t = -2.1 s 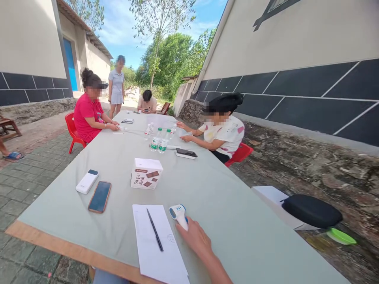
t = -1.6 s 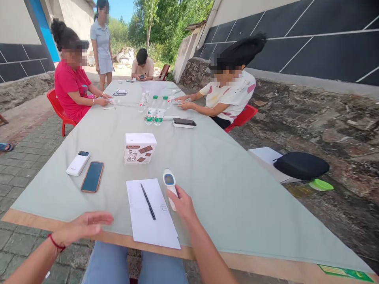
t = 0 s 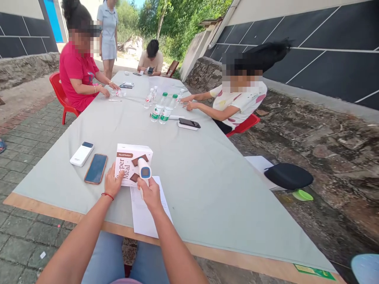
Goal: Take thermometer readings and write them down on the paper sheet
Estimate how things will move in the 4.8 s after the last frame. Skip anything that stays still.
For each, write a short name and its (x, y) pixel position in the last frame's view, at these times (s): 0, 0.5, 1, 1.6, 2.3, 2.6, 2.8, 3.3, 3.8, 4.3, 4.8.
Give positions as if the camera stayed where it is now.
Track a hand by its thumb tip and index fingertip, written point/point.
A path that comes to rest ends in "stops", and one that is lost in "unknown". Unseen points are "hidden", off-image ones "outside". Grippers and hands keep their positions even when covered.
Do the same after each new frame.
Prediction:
white and blue infrared thermometer: (144, 174) (144, 173) (157, 184) (195, 207) (178, 189) (174, 192) (177, 200) stops
white Super Meal box with chocolate pictures: (133, 164) (132, 164) (135, 166) (143, 142) (147, 147) stops
black pen: (151, 196) (151, 196) (151, 196) (151, 196) (151, 196) (151, 196) (151, 196) (152, 214) (158, 214) (157, 212) (155, 212)
left hand: (123, 170)/(120, 163) (122, 169)/(120, 163) (130, 176)/(123, 165) (136, 155)/(130, 148) (139, 209)/(134, 184) (139, 211)/(134, 185) (140, 211)/(135, 185) (141, 211)/(138, 189) (133, 201)/(138, 189) (134, 199)/(136, 193) (134, 200)/(136, 196)
right hand: (139, 177)/(139, 182) (138, 176)/(137, 180) (151, 185)/(148, 190) (181, 206)/(173, 211) (172, 196)/(176, 191) (172, 199)/(178, 192) (155, 198)/(158, 191) (153, 204)/(147, 196) (144, 206)/(142, 202) (141, 206)/(140, 206) (140, 207)/(139, 208)

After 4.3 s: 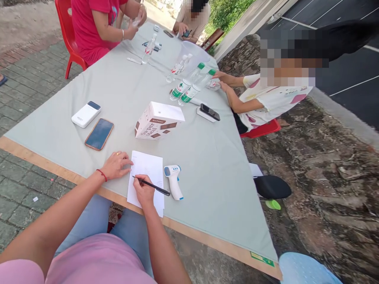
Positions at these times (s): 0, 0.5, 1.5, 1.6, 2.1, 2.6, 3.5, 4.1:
black pen: (152, 185) (149, 185) (160, 189) (164, 191) (154, 184) stops
right hand: (136, 178)/(134, 178) (135, 178)/(133, 178) (143, 178)/(142, 177) (147, 177)/(147, 175) (139, 177)/(138, 178) stops

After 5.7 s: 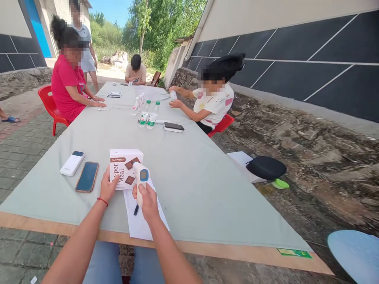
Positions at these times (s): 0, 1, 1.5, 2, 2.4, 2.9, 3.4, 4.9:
white and blue infrared thermometer: (141, 179) (136, 177) (152, 187) (171, 198) (173, 196) (168, 194) (172, 201) (172, 201)
white Super Meal box with chocolate pictures: (126, 168) (126, 168) (131, 170) (135, 157) (137, 149) stops
black pen: (137, 208) (137, 208) (137, 208) (137, 208) (137, 208) (137, 208) (146, 201) (148, 212)
left hand: (118, 176)/(112, 166) (118, 176)/(111, 166) (124, 181)/(120, 171) unknown
right hand: (139, 184)/(136, 191) (134, 180)/(132, 189) (148, 192)/(146, 195) (167, 204)/(161, 207) (170, 206)/(168, 199) (162, 199)/(164, 195) (149, 195)/(146, 188) (136, 211)/(136, 212)

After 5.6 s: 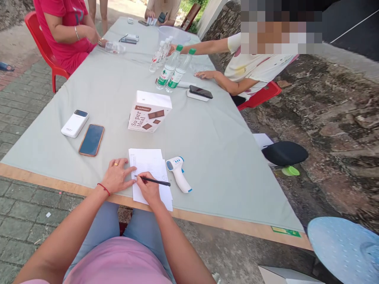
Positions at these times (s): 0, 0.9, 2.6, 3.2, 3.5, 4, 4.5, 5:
white and blue infrared thermometer: (178, 172) (178, 172) (175, 166) (167, 162) (169, 153) (142, 153) (141, 154) (139, 155)
white Super Meal box with chocolate pictures: (149, 112) (149, 112) (149, 112) (147, 113) (142, 121) (127, 145) stops
left hand: (135, 180)/(135, 168) (135, 180)/(135, 169) (132, 137)/(123, 124) (140, 126)/(132, 115) (131, 125)/(127, 120) (116, 149)/(113, 141) (117, 150)/(114, 141) (119, 151)/(115, 143)
right hand: (138, 177)/(138, 179) (139, 177)/(139, 179) (171, 174)/(179, 169) (163, 166)/(162, 161) (164, 156)/(157, 159) (138, 157)/(136, 165) (136, 157)/(136, 165) (135, 159)/(135, 167)

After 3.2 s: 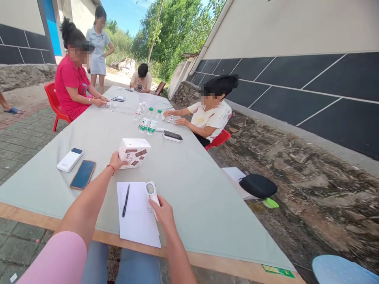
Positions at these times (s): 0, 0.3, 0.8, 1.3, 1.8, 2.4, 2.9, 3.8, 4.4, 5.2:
white and blue infrared thermometer: (153, 195) (148, 185) (128, 185) (128, 185) (126, 187) (178, 196) (165, 197) (167, 205) stops
white Super Meal box with chocolate pictures: (134, 153) (129, 159) (117, 179) (118, 178) (118, 178) (130, 153) (133, 153) (137, 154) stops
black pen: (126, 200) (126, 200) (126, 200) (126, 200) (126, 200) (126, 200) (126, 200) (137, 199) (142, 211) (140, 215)
left hand: (130, 163)/(123, 153) (121, 162)/(119, 157) (108, 183)/(106, 175) (109, 183)/(107, 175) (110, 184)/(108, 177) (122, 162)/(115, 155) unknown
right hand: (150, 200)/(150, 195) (147, 189)/(143, 192) (126, 189)/(125, 197) (125, 189)/(125, 197) (124, 191)/(124, 199) (171, 202)/(165, 204) (163, 205)/(166, 199) (143, 199)/(137, 192) (134, 211)/(132, 209) (130, 213)/(130, 216)

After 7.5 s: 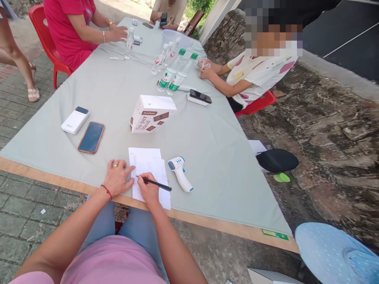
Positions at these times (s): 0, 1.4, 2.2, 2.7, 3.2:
white and blue infrared thermometer: (179, 171) (174, 167) (156, 148) (152, 139) (153, 140)
white Super Meal box with chocolate pictures: (152, 114) (149, 113) (137, 131) stops
black pen: (155, 183) (152, 175) stops
left hand: (133, 178)/(134, 167) (137, 129)/(128, 115) (123, 138)/(121, 132) stops
right hand: (140, 177)/(140, 179) (170, 172)/(175, 168) (150, 150)/(147, 157) (145, 142)/(143, 150) (147, 142)/(144, 149)

